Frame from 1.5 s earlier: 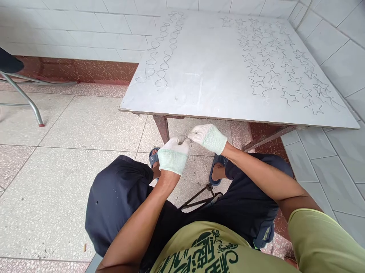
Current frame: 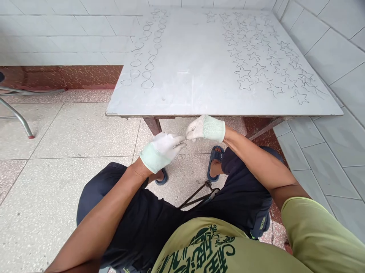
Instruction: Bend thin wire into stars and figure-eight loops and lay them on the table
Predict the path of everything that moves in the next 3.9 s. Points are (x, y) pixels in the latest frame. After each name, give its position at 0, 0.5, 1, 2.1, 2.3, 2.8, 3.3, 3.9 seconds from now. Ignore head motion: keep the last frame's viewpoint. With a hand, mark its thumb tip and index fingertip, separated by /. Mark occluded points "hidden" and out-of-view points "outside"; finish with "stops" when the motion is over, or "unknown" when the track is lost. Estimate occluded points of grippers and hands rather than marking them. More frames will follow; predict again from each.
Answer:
thin wire piece: (185, 140) (181, 141) (180, 143) (180, 142) (183, 144) (182, 143) (182, 144) (178, 143)
left hand: (180, 144)/(182, 144) (180, 145)/(182, 143) (180, 143)/(178, 147) (179, 140)/(180, 147) (186, 148)/(183, 148) (182, 147)/(180, 145) (181, 148)/(182, 144) (176, 141)/(175, 142)
right hand: (188, 138)/(189, 142) (186, 138)/(185, 142) (183, 138)/(183, 141) (185, 138)/(186, 143) (186, 139)/(186, 143) (185, 137)/(186, 140) (186, 139)/(186, 142) (179, 152)/(184, 151)

